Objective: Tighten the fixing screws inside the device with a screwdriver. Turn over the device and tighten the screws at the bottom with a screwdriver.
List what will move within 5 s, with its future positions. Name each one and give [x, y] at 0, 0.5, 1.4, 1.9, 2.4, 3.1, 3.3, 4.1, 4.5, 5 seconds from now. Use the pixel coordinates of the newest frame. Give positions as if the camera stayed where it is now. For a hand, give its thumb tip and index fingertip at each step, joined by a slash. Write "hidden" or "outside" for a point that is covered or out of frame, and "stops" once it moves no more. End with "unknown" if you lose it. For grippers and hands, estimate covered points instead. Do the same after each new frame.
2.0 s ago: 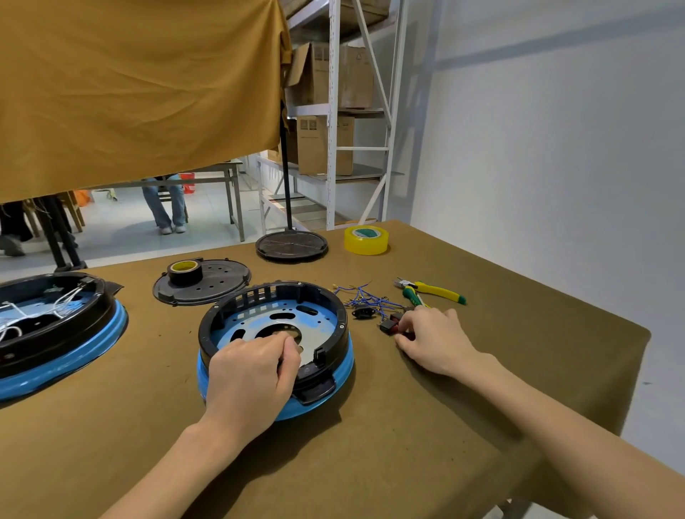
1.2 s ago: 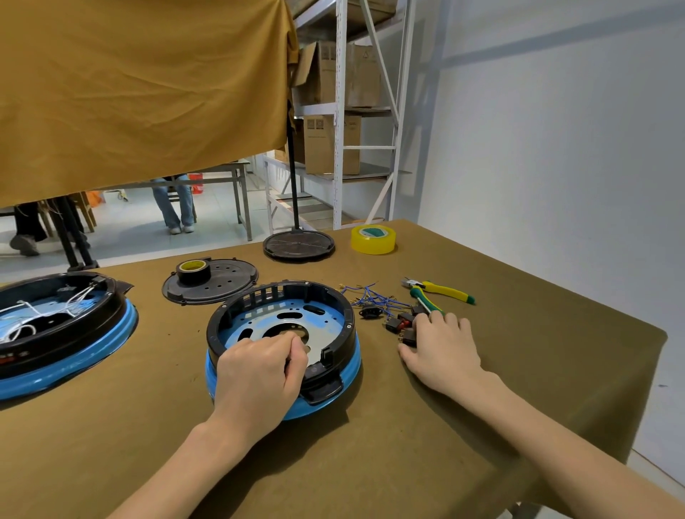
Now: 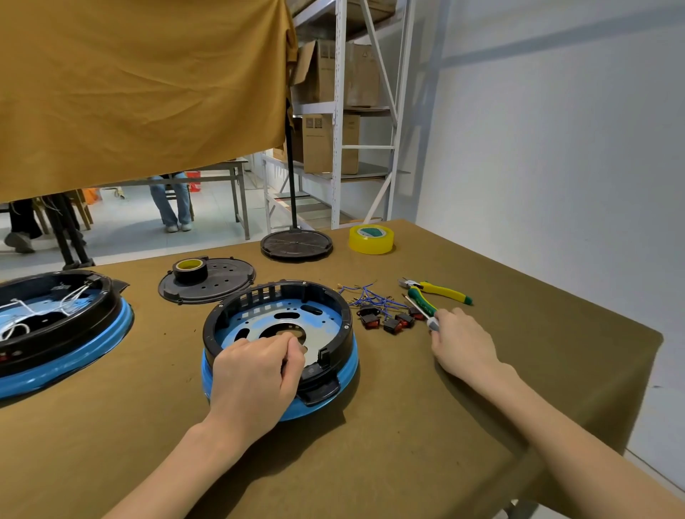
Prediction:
round blue and black device housing: [279, 346] [279, 346] [316, 350] [304, 365] [316, 366] [315, 368] [315, 363] [315, 368] [306, 357] [324, 321]
gray and white screwdriver: [436, 325] [440, 320] [450, 329] [450, 329] [450, 329] [450, 329] [450, 329] [450, 329] [450, 329] hidden
left hand: [293, 337]/[297, 359] [295, 339]/[299, 362] [313, 387]/[318, 362] [349, 401]/[322, 398] [297, 409]/[290, 367] [305, 421]/[293, 385] [315, 404]/[299, 376] [339, 411]/[339, 383] [322, 374]/[330, 355] [288, 251]/[289, 262]
right hand: [437, 327]/[437, 324] [432, 319]/[437, 303] [363, 329]/[365, 299] [358, 340]/[347, 336] [359, 346]/[361, 377] [376, 316]/[360, 309] [380, 307]/[356, 312] [361, 331]/[362, 301] [371, 295]/[350, 293] [364, 187]/[364, 249]

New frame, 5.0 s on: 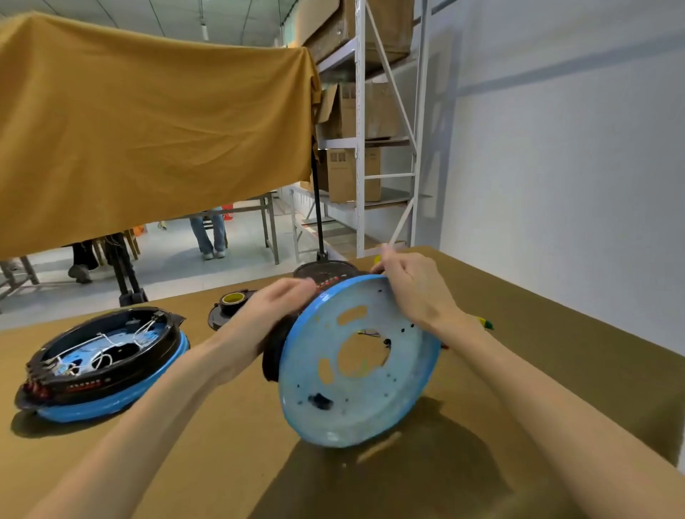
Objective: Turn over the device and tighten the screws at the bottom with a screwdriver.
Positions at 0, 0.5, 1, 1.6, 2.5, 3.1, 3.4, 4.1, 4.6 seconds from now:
round blue and black device housing: [354, 355] [373, 383] [367, 385] [378, 385] [385, 386] [389, 387] [390, 385] [393, 387] [396, 388]
gray and white screwdriver: hidden hidden hidden [424, 300] [339, 288] [337, 289] [329, 285] [329, 290] [327, 291]
left hand: [323, 297]/[323, 304] [318, 348]/[324, 365] [305, 370]/[308, 384] [324, 355]/[319, 382] [316, 353]/[319, 398] [318, 357]/[320, 399] [319, 358]/[323, 400] stops
right hand: [384, 242]/[386, 289] [412, 339]/[408, 325] [453, 331]/[462, 324] [419, 299]/[428, 290] [331, 277]/[342, 265] [328, 280]/[339, 263] [314, 273]/[334, 253] [306, 266]/[339, 275] [300, 268]/[329, 262]

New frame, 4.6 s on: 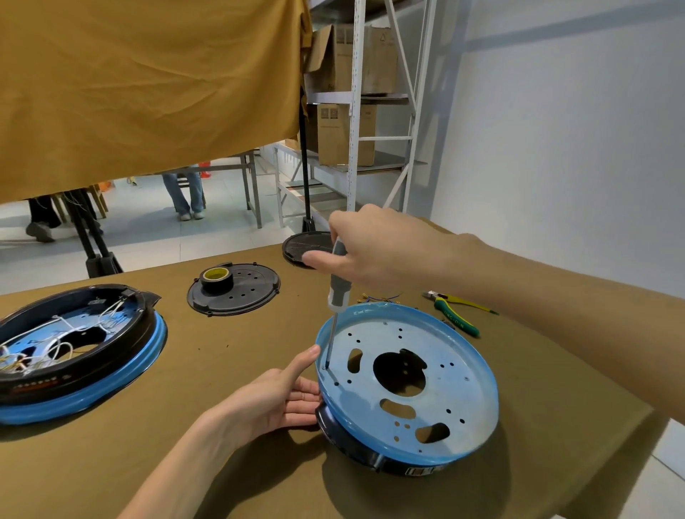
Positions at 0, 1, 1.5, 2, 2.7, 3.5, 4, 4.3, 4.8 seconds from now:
gray and white screwdriver: [339, 287] [341, 289] [329, 283] [336, 289] [337, 291] [332, 295] [336, 298] stops
long silver screw: [326, 367] [326, 367] [326, 367] [331, 369] [331, 371] [332, 377] stops
left hand: [324, 353]/[325, 395] [323, 351]/[323, 395] [322, 352]/[325, 393] [325, 354]/[327, 395] [327, 356]/[329, 398] [329, 362]/[332, 405] stops
right hand: [303, 255]/[337, 247] [313, 275]/[326, 258] [315, 286]/[306, 252] [323, 287]/[315, 264] [314, 284]/[314, 262] [306, 291]/[311, 267] [301, 280]/[327, 264] [306, 296]/[322, 264] [297, 284]/[322, 265]

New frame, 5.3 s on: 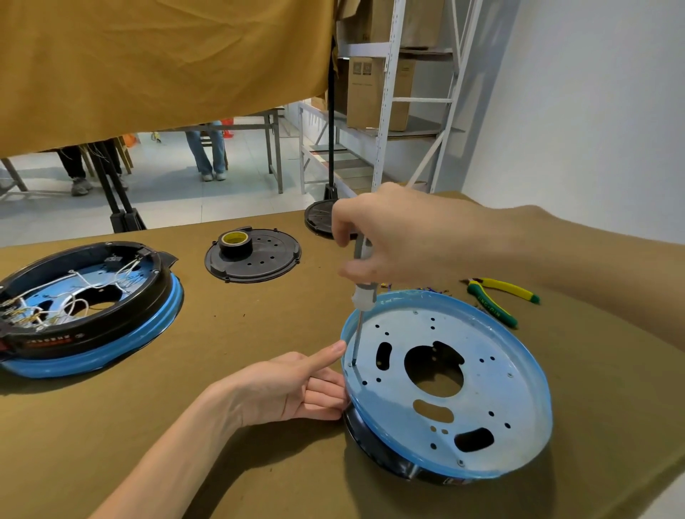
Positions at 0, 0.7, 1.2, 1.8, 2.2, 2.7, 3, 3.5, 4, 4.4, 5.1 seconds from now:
round blue and black device housing: [443, 386] [444, 388] [444, 387] [437, 377] [438, 368] [445, 371] [456, 369] [458, 361] [375, 349] [368, 333] [405, 362]
gray and white screwdriver: [365, 284] [370, 286] [371, 288] [382, 255] [408, 246] [421, 237] [448, 220] [500, 226] [457, 223] [425, 216] [362, 236]
long silver screw: [354, 364] [358, 363] [356, 363] [351, 341] [354, 327] [363, 325] [386, 310] [406, 293] [338, 262] [322, 256] [338, 310]
left hand: [352, 348]/[354, 391] [354, 346]/[356, 392] [354, 345]/[353, 391] [330, 345]/[347, 377] [337, 362]/[349, 360] [349, 355]/[363, 355] [363, 339]/[378, 345] [374, 320]/[397, 334] [312, 279]/[339, 285] [299, 280]/[310, 294] [329, 290]/[335, 340]
right hand: [337, 264]/[347, 245] [334, 270]/[366, 245] [338, 261]/[359, 244] [354, 236]/[372, 226] [389, 203]/[407, 208] [398, 199]/[415, 198] [421, 177]/[443, 186] [490, 173]/[509, 203] [466, 171]/[469, 208] [422, 185]/[433, 195] [333, 212]/[349, 185]

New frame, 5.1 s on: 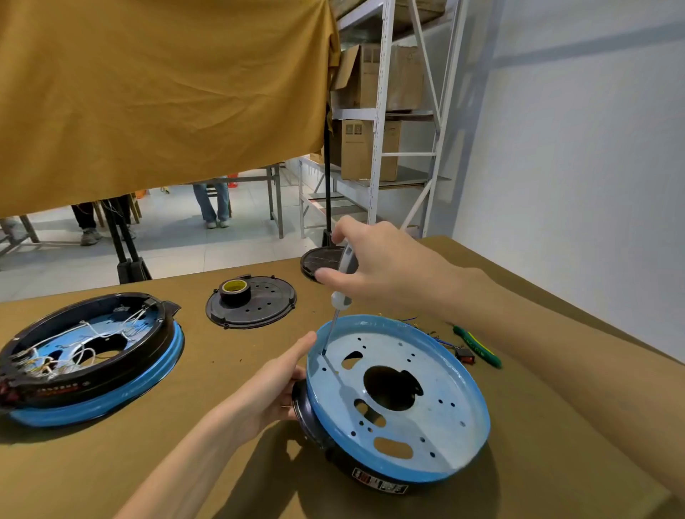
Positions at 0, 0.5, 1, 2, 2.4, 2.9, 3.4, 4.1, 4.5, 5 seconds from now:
round blue and black device housing: [391, 402] [406, 414] [407, 415] [408, 418] [397, 411] [362, 398] [362, 397] [394, 397] [393, 372] [392, 370]
gray and white screwdriver: [344, 286] [338, 304] [339, 304] [346, 310] [391, 283] [472, 335] [483, 355] [487, 361] stops
long silver screw: [323, 353] [334, 369] [335, 372] [337, 377] hidden hidden hidden [317, 353] hidden hidden
left hand: [318, 334]/[326, 382] [324, 347]/[340, 390] [323, 350]/[337, 392] [321, 355]/[338, 399] [320, 353]/[331, 398] [296, 347]/[314, 374] [296, 354]/[305, 389] [316, 343]/[324, 381] [322, 313]/[331, 318] [348, 289]/[361, 282]
right hand: [317, 267]/[331, 242] [303, 284]/[333, 275] [310, 287]/[330, 274] [333, 314]/[326, 282] [392, 260]/[394, 271] [471, 339]/[469, 329] [479, 368]/[479, 348] [314, 352]/[311, 351] [361, 303]/[352, 298] [396, 293]/[392, 281]

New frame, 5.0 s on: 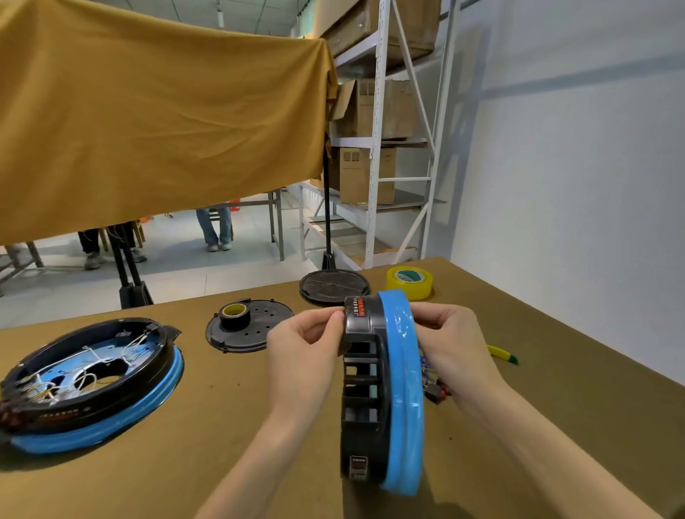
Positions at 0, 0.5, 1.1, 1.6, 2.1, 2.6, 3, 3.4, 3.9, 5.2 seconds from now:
round blue and black device housing: [382, 392] [394, 389] [356, 385] [336, 385] [379, 429] [390, 440] [387, 441] [350, 427] [311, 406] [381, 376]
long silver screw: hidden hidden hidden hidden [322, 357] [329, 375] [332, 371] [391, 322] [413, 406] hidden
left hand: [340, 313]/[352, 306] [370, 328]/[366, 298] [334, 326]/[337, 305] [315, 319]/[311, 312] [318, 340]/[328, 381] [315, 360]/[326, 385] [312, 367]/[322, 392] [283, 357]/[299, 388] [245, 353]/[260, 377] [299, 356]/[306, 341]
right hand: [386, 317]/[382, 305] [393, 320]/[393, 305] [370, 322]/[367, 306] [325, 312]/[318, 311] [323, 348]/[331, 355] [330, 368]/[333, 378] [336, 356]/[337, 359] [397, 321]/[396, 323] [418, 414]/[415, 414] [341, 323]/[356, 333]

